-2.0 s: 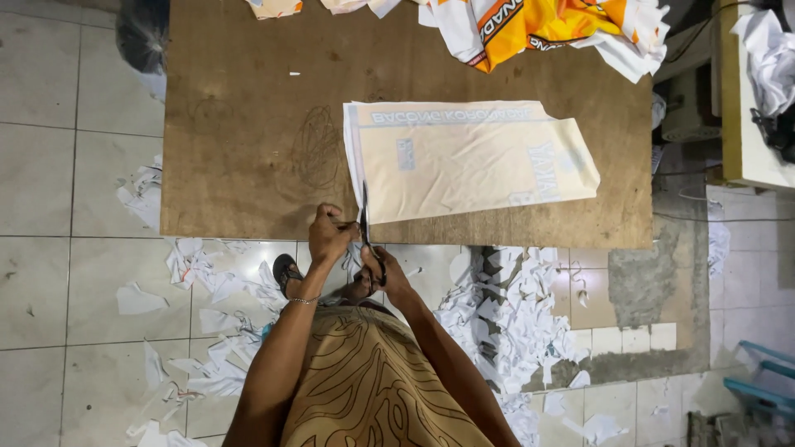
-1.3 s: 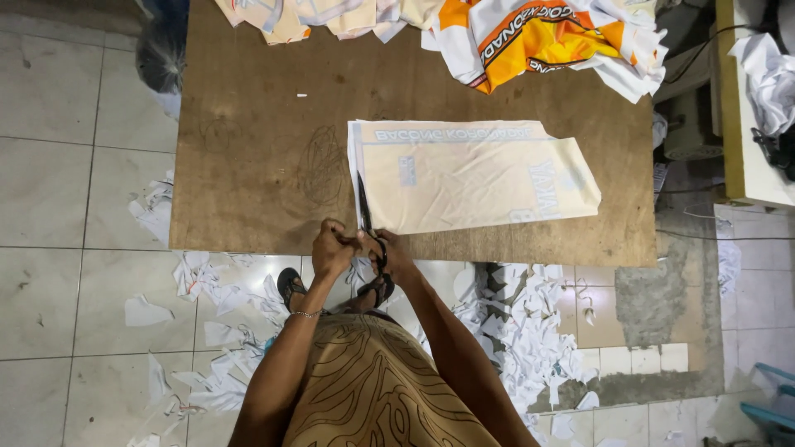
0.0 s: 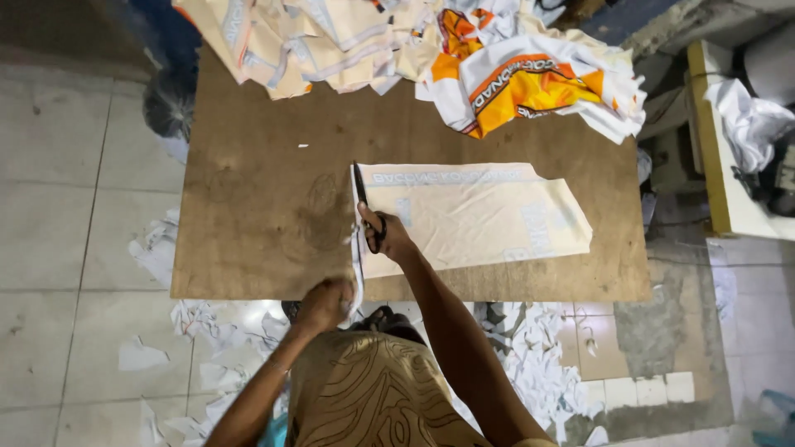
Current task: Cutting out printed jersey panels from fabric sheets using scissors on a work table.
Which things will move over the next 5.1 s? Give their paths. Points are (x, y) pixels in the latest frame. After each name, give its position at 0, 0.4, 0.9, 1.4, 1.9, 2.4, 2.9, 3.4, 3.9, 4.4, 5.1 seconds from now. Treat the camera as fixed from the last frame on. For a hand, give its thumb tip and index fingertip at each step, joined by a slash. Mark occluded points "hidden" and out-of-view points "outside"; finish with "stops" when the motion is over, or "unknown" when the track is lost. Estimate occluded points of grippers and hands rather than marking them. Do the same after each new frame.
black-handled scissors: (365, 209) (466, 221) (622, 260) (576, 240) (539, 253) (567, 238) (580, 237) (575, 257) (601, 238) (605, 246) (585, 188)
small cream folded jersey panel: (472, 216) (489, 211) (544, 204) (483, 119) outside outside outside outside outside outside hidden
orange FALCIS 26 jersey sheet: (528, 87) (528, 87) (528, 87) (528, 87) (521, 87) (519, 67) (516, 113) (490, 120) (527, 121) (404, 203) (447, 197)
left hand: (344, 308)/(338, 301) (393, 220)/(386, 215) (504, 207)/(485, 188) (502, 20)/(493, 23) (491, 105)/(486, 102) outside (490, 100)/(488, 98) (459, 78)/(457, 88) (535, 164)/(546, 142) (463, 249)/(453, 214) (490, 321)/(495, 292)
right hand: (356, 209)/(364, 225) (453, 235)/(460, 234) (604, 259)/(603, 271) (565, 239)/(561, 251) (527, 254)/(530, 263) (557, 250)/(560, 252) (572, 248)/(576, 254) (569, 269)/(572, 276) (596, 256)/(602, 256) (589, 263)/(603, 260) (580, 214)/(589, 200)

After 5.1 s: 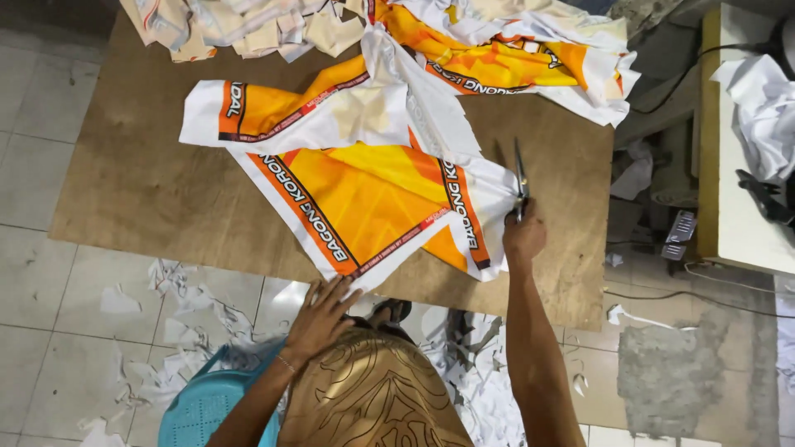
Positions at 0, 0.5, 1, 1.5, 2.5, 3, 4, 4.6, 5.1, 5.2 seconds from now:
black-handled scissors: (520, 186) (409, 322) (381, 351) (387, 346) (367, 328) (358, 344) (286, 291) (270, 204) (628, 71) (601, 154)
orange FALCIS 26 jersey sheet: (360, 180) (359, 182) (351, 189) (355, 199) (348, 213) (343, 188) (339, 200) (349, 200) (179, 160) (311, 191)
left hand: (356, 318)/(363, 287) (335, 288)/(333, 297) (350, 292)/(342, 300) (350, 286)/(342, 296) (335, 280)/(339, 294) (359, 277)/(363, 275) (373, 304)/(371, 290) (361, 299)/(363, 287) (187, 260)/(183, 244) (312, 312)/(314, 296)
right hand: (512, 216)/(526, 201) (404, 354)/(423, 350) (384, 395)/(398, 364) (383, 390)/(407, 359) (368, 367)/(389, 341) (353, 380)/(374, 355) (275, 324)/(305, 294) (276, 197)/(284, 208) (720, 74)/(600, 101) (658, 190)/(589, 222)

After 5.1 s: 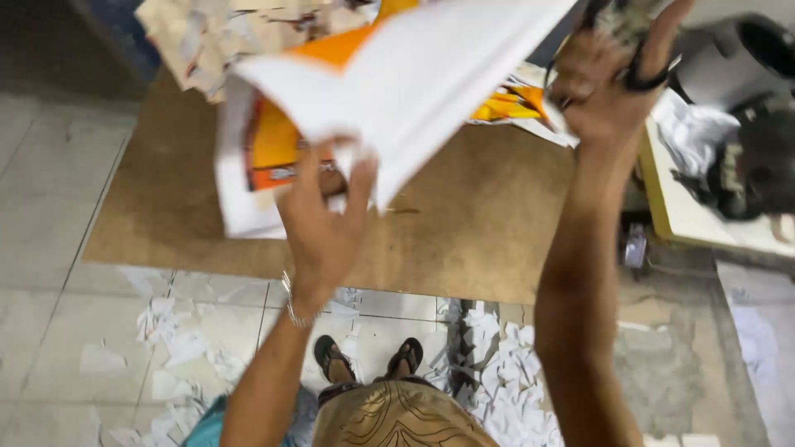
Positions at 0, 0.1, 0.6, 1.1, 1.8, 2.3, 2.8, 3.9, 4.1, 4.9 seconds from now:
black-handled scissors: (615, 37) (600, 109) (548, 276) (546, 300) (548, 301) (560, 280) (615, 224) (573, 270) (557, 272) (516, 246)
orange FALCIS 26 jersey sheet: (373, 87) (419, 132) (408, 208) (393, 196) (460, 195) (460, 195) (460, 195) (438, 199) (426, 191) (411, 179)
left hand: (362, 160)/(356, 152) (404, 241)/(400, 234) (397, 365)/(395, 366) (479, 187)/(479, 176) (511, 290)/(511, 262) (510, 297)/(511, 264) (515, 299)/(519, 264) (491, 276)/(489, 264) (461, 216)/(453, 213) (427, 128)/(424, 118)
right hand: (663, 30)/(600, 59) (635, 125)/(592, 160) (543, 292)/(519, 305) (521, 319)/(511, 327) (536, 328)/(508, 326) (555, 302)/(516, 294) (606, 229)/(570, 232) (549, 280)/(538, 292) (534, 279)/(529, 293) (493, 260)/(513, 270)

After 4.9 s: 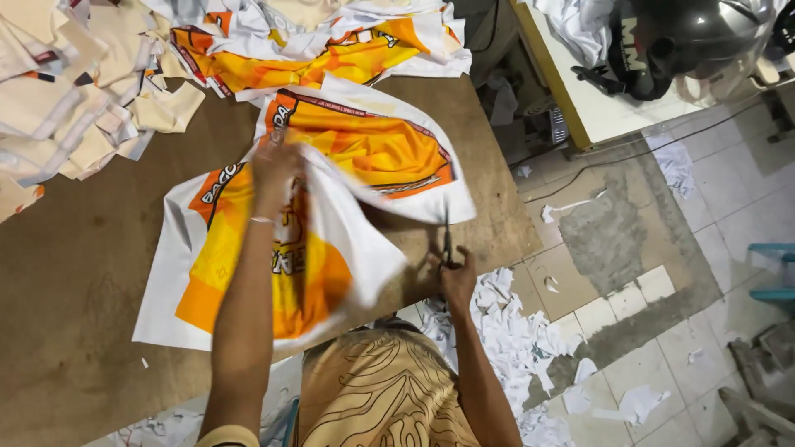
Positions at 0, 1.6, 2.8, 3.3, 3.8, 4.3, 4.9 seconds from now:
black-handled scissors: (447, 246) hidden (473, 183) stops
orange FALCIS 26 jersey sheet: (304, 217) (115, 395) (288, 221) (255, 152) (234, 256) (257, 185) (276, 183)
orange and cream jersey fabric piece: hidden (275, 139) (270, 31) stops
left hand: (295, 148)/(285, 136) outside (152, 236)/(130, 216) outside outside (154, 341)/(160, 327) (155, 324)/(123, 329)
right hand: (431, 253)/(455, 250) outside (373, 258)/(375, 234) (462, 59)/(467, 58) (594, 244)/(601, 224) (432, 221)/(432, 221) (494, 259)/(497, 250)

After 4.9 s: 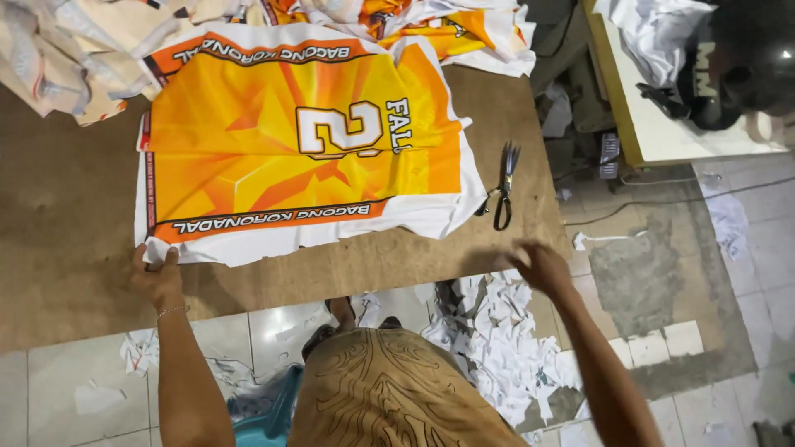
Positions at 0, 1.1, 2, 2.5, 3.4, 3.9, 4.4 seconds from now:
orange FALCIS 26 jersey sheet: (311, 143) (312, 215) (306, 197) (288, 164) (287, 187) (269, 211) (274, 217)
left hand: (173, 244)/(144, 242) (130, 387)/(121, 385) (138, 211)/(133, 187) (190, 187)/(153, 170) (121, 271)/(89, 254) (97, 257)/(87, 256) (208, 177)/(205, 168)
right hand: (506, 253)/(510, 247) (505, 312)/(517, 289) (471, 160)/(468, 150) (416, 183)/(440, 168) (455, 202)/(472, 203) (454, 228)/(475, 222) (408, 171)/(412, 169)

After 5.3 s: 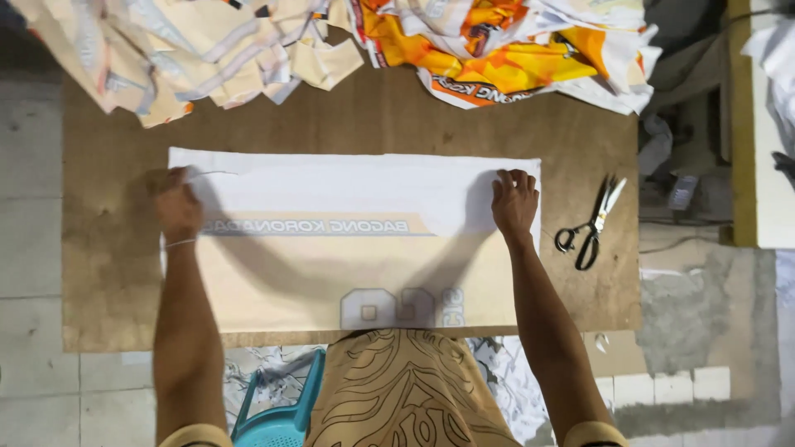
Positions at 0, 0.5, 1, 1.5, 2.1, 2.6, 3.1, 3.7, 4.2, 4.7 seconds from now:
black-handled scissors: (594, 225) (594, 225) (594, 225) (594, 225) (594, 225) (594, 225) (594, 225) (594, 247) (541, 393) (530, 352)
orange FALCIS 26 jersey sheet: (354, 242) (343, 241) (344, 237) (346, 233) (351, 219) (342, 237) (355, 239) stops
left hand: (188, 179)/(192, 165) (177, 178)/(183, 171) (169, 166)/(178, 161) (174, 154)/(181, 148) (385, 250)/(374, 214) (247, 308)/(218, 282) (517, 303)/(513, 291) (534, 327)/(520, 318) (484, 312)/(480, 280) (480, 310)/(480, 277)
right hand: (496, 181)/(499, 173) (507, 183)/(506, 177) (509, 175)/(510, 175) (508, 166)/(508, 167) (419, 236)/(442, 212) (497, 313)/(517, 292) (560, 268)/(576, 251) (566, 265)/(590, 259) (515, 408)/(521, 390) (505, 367)/(515, 356)

